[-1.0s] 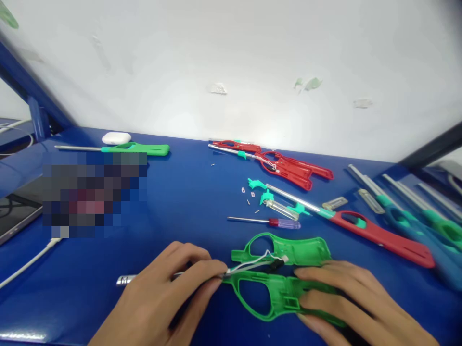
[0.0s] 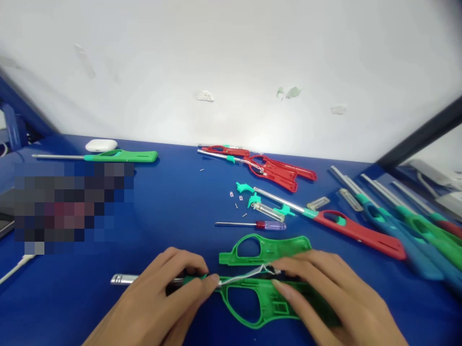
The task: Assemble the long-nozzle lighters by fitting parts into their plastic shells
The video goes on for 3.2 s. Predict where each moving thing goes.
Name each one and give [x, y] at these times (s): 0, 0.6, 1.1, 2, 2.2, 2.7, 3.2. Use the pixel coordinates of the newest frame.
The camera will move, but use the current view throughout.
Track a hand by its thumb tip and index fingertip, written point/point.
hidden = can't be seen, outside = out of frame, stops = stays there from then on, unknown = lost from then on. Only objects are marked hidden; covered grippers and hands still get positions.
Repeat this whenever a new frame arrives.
green lighter shell half (cover): [267, 249] [263, 247] [264, 249] [267, 257] [268, 238] [270, 250] [273, 251]
right hand: [281, 281]/[273, 264] [275, 270]/[269, 279] unknown

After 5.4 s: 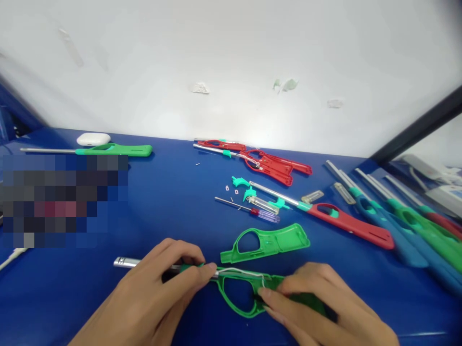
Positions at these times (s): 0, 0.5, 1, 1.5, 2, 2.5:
teal plastic trigger: [280, 204] [280, 204] [280, 204] [281, 204] [284, 226] [248, 286]
left hand: [195, 274]/[214, 274] [191, 282]/[213, 273] [189, 280]/[213, 274] [194, 279]/[216, 270] [195, 276]/[211, 248] unknown

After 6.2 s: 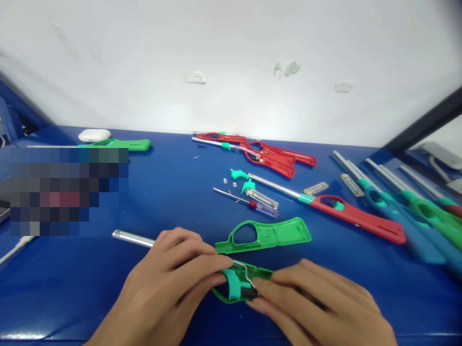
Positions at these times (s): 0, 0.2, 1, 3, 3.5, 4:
left hand: [218, 258]/[233, 268] [212, 257]/[232, 269] [196, 260]/[229, 271] [224, 276]/[232, 281] [219, 273]/[236, 273] [214, 271]/[238, 278]

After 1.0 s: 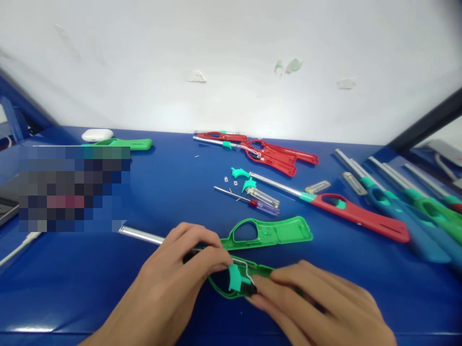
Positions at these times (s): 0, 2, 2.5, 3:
left hand: [197, 257]/[230, 268] [225, 273]/[233, 278] [220, 270]/[237, 271] [215, 269]/[239, 275]

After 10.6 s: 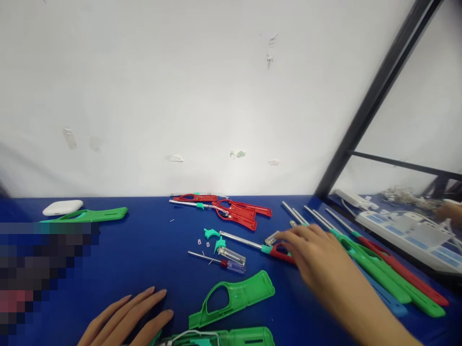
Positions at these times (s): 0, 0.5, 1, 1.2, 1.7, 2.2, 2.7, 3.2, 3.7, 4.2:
clear lighter fuel tank: [273, 238] [264, 219] [217, 233] [214, 233] [216, 262] [235, 264] [215, 262] [220, 274] [218, 281] [206, 291]
small white valve clip: [208, 244] [208, 244] [208, 245] [208, 244] [177, 279] [188, 267] [179, 265] [190, 268] [193, 268] [187, 283]
right hand: [285, 247]/[270, 241] [262, 227]/[264, 229] [208, 244]/[212, 235] [206, 244]/[209, 236] [167, 273]/[181, 285] [192, 270]/[184, 268] [199, 277]/[191, 247] [193, 288]/[202, 313] [192, 287]/[209, 311] [197, 300]/[184, 321]

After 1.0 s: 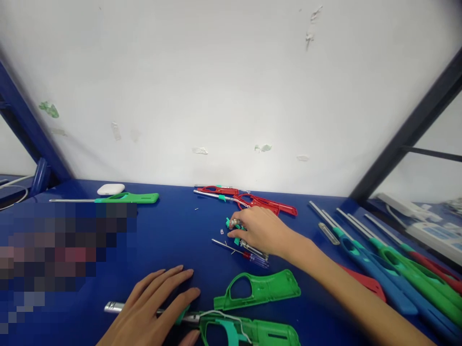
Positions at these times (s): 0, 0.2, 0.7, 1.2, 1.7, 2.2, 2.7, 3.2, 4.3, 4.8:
green lighter shell half (base): [250, 333] [250, 333] [250, 333] [250, 333] [250, 333] [250, 333] [250, 333] [250, 333] [259, 341] [255, 342]
clear lighter fuel tank: [238, 225] [236, 224] [244, 250] [267, 255] [241, 251] [246, 263] [244, 269] [232, 277] [281, 329] [265, 307]
small white valve clip: [230, 235] [229, 234] [206, 260] [220, 251] [210, 248] [220, 252] [221, 253] [215, 266] [265, 338] [253, 310]
right hand: [230, 234]/[233, 226] [228, 233]/[230, 226] [199, 253]/[210, 267] [227, 253]/[214, 251] [226, 262]/[218, 233] [220, 272]/[228, 295] [219, 270]/[235, 295] [223, 282]/[212, 299] [274, 333]/outside [266, 322]/[253, 323]

